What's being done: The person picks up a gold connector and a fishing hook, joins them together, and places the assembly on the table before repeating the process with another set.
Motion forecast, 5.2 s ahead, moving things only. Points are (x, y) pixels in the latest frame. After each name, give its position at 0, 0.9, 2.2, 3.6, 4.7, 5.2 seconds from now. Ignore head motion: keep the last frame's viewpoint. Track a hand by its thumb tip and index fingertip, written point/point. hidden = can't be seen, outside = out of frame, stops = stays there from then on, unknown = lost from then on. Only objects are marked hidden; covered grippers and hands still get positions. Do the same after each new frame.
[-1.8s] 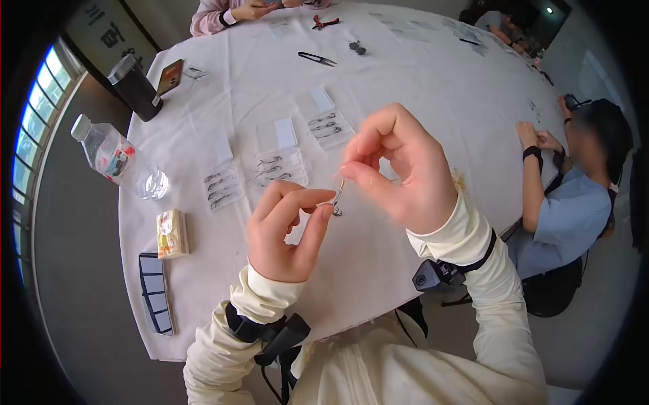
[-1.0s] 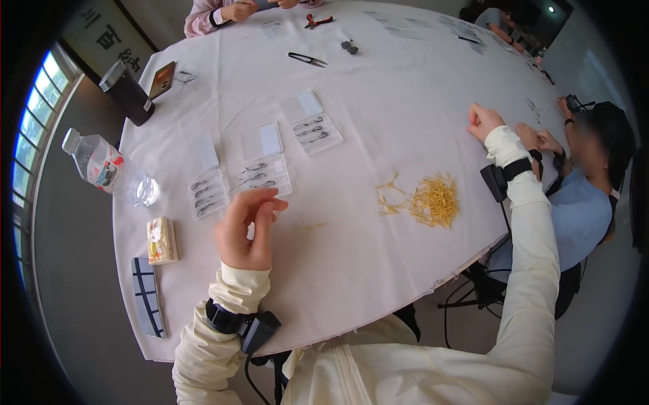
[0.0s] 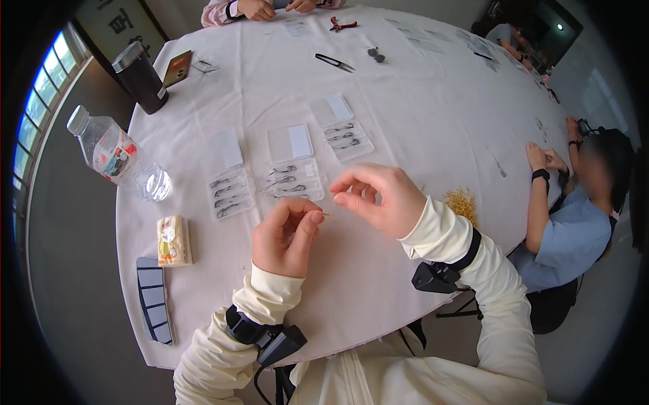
small gold connector: (324, 214) (322, 212) hidden (332, 228) (324, 219) (328, 224)
dark fishing hook with short line: hidden hidden (341, 212) (340, 232) stops
clear plastic hook box with open lid: (344, 132) (341, 146) (348, 155) stops
left hand: (317, 217)/(317, 216) (324, 220)/(317, 208) (325, 221)/(320, 216) (323, 237)/(317, 223) (319, 220)/(323, 215) (319, 220)/(325, 216)
right hand: (340, 202)/(341, 188) (342, 183)/(349, 178) (379, 175)/(382, 173) (386, 196)/(382, 191) (389, 222)/(391, 218) (388, 211)/(383, 215)

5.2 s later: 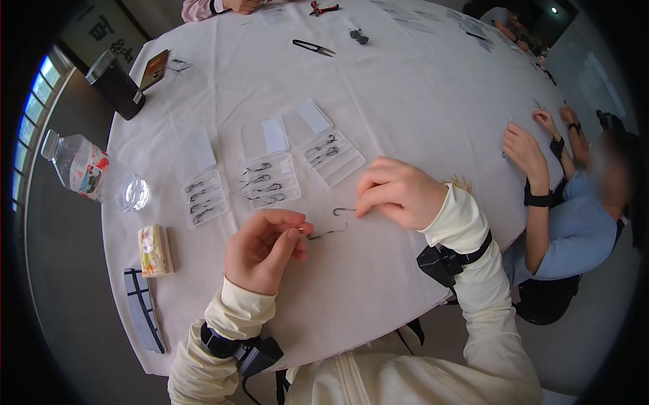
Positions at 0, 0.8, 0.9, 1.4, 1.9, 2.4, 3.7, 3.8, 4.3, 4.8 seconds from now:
small gold connector: (301, 230) (294, 222) (297, 222) (295, 222) (297, 222) (307, 226) (317, 230) (324, 234) hidden hidden
dark fishing hook with short line: (342, 210) (342, 210) (342, 209) (341, 210) (341, 211) (311, 236) (317, 230) (326, 236) hidden hidden
left hand: (292, 225)/(299, 220) (292, 225)/(294, 224) (292, 225)/(294, 224) (292, 226)/(293, 225) (293, 226)/(294, 227) (301, 230)/(297, 224) (320, 240)/(317, 235) (317, 238)/(314, 233) (321, 240)/(314, 239) (321, 241)/(317, 240)
right hand: (373, 209)/(366, 213) (380, 194)/(370, 195) (373, 205)/(364, 206) (370, 211)/(363, 207) (360, 214)/(356, 212) (321, 238)/(343, 210) (322, 231)/(319, 225) (329, 226)/(326, 220) (326, 227)/(329, 223) (327, 230)/(330, 227)

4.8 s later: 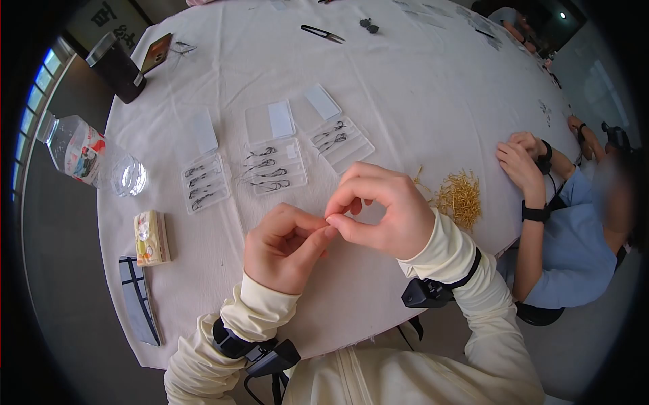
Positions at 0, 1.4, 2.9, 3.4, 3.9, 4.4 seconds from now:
left hand: (329, 230)/(325, 229) (278, 206)/(284, 200) (284, 210)/(286, 204) (283, 209)/(287, 204) (292, 213)/(292, 207) (287, 208)/(289, 204)
right hand: (336, 219)/(340, 215) (320, 220)/(323, 211) (326, 221)/(325, 222) (325, 222)/(320, 209) (324, 218)/(324, 216) (321, 219)/(321, 211)

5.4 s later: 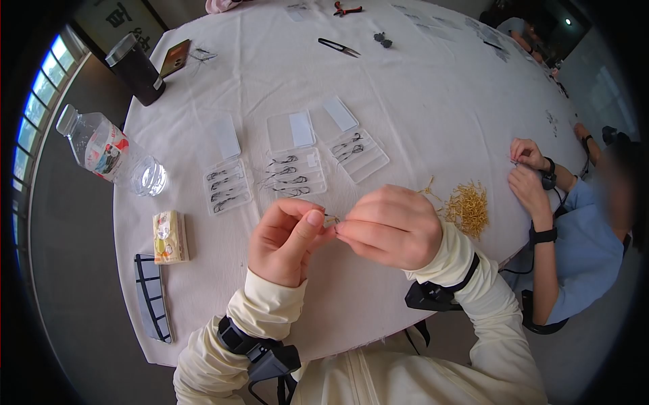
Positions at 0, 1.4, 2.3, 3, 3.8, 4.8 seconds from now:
small gold connector: (334, 221) (342, 224) (343, 223) (343, 216) (343, 220) (342, 210)
dark fishing hook with short line: (331, 221) (339, 224) (344, 224) (340, 223) (341, 227) (342, 222)
left hand: (309, 214)/(312, 209) (319, 220)/(322, 218) (329, 221)/(327, 216) (330, 219)/(327, 218) (328, 224)/(326, 221) (330, 218)/(331, 221)
right hand: (350, 230)/(351, 225) (357, 220)/(347, 223) (358, 217)/(348, 215) (353, 217)/(352, 213) (351, 221)/(351, 218) (349, 208)/(341, 206)

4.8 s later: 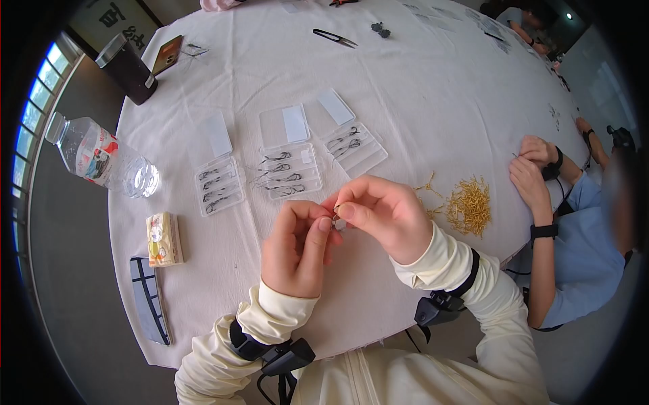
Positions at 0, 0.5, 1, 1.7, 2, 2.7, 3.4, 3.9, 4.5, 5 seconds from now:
small gold connector: (337, 211) (337, 210) (338, 209) (340, 207) (340, 215) (338, 222) (336, 224) stops
right hand: (344, 209)/(336, 206) (346, 209)/(342, 209) (346, 207)/(340, 208) (348, 207)/(347, 203) (350, 211)/(355, 207) (354, 218)/(357, 216) (353, 218)/(354, 218) (351, 221)/(352, 219) (352, 224)/(359, 220) (352, 233)/(368, 221)

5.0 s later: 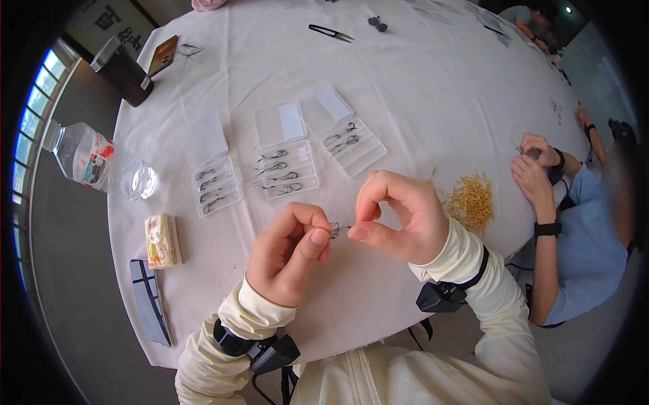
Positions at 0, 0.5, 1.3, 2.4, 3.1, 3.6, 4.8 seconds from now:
small gold connector: (333, 228) (313, 225) (333, 236) (329, 221) (335, 216) (327, 221) (335, 212)
dark fishing hook with short line: (336, 230) (318, 224) (336, 227) (329, 227) (336, 228) (329, 228) (332, 224)
left hand: (326, 231)/(326, 229) (302, 216)/(305, 219) (326, 237)/(321, 236) (317, 224)/(311, 225) (326, 225)/(325, 226) (316, 219)/(313, 220) (320, 220)/(318, 219)
right hand: (349, 233)/(366, 221) (341, 225)/(327, 243) (344, 225)/(335, 232) (339, 224)/(339, 218) (344, 219)/(350, 216) (338, 221)/(332, 218) (343, 210)/(344, 213)

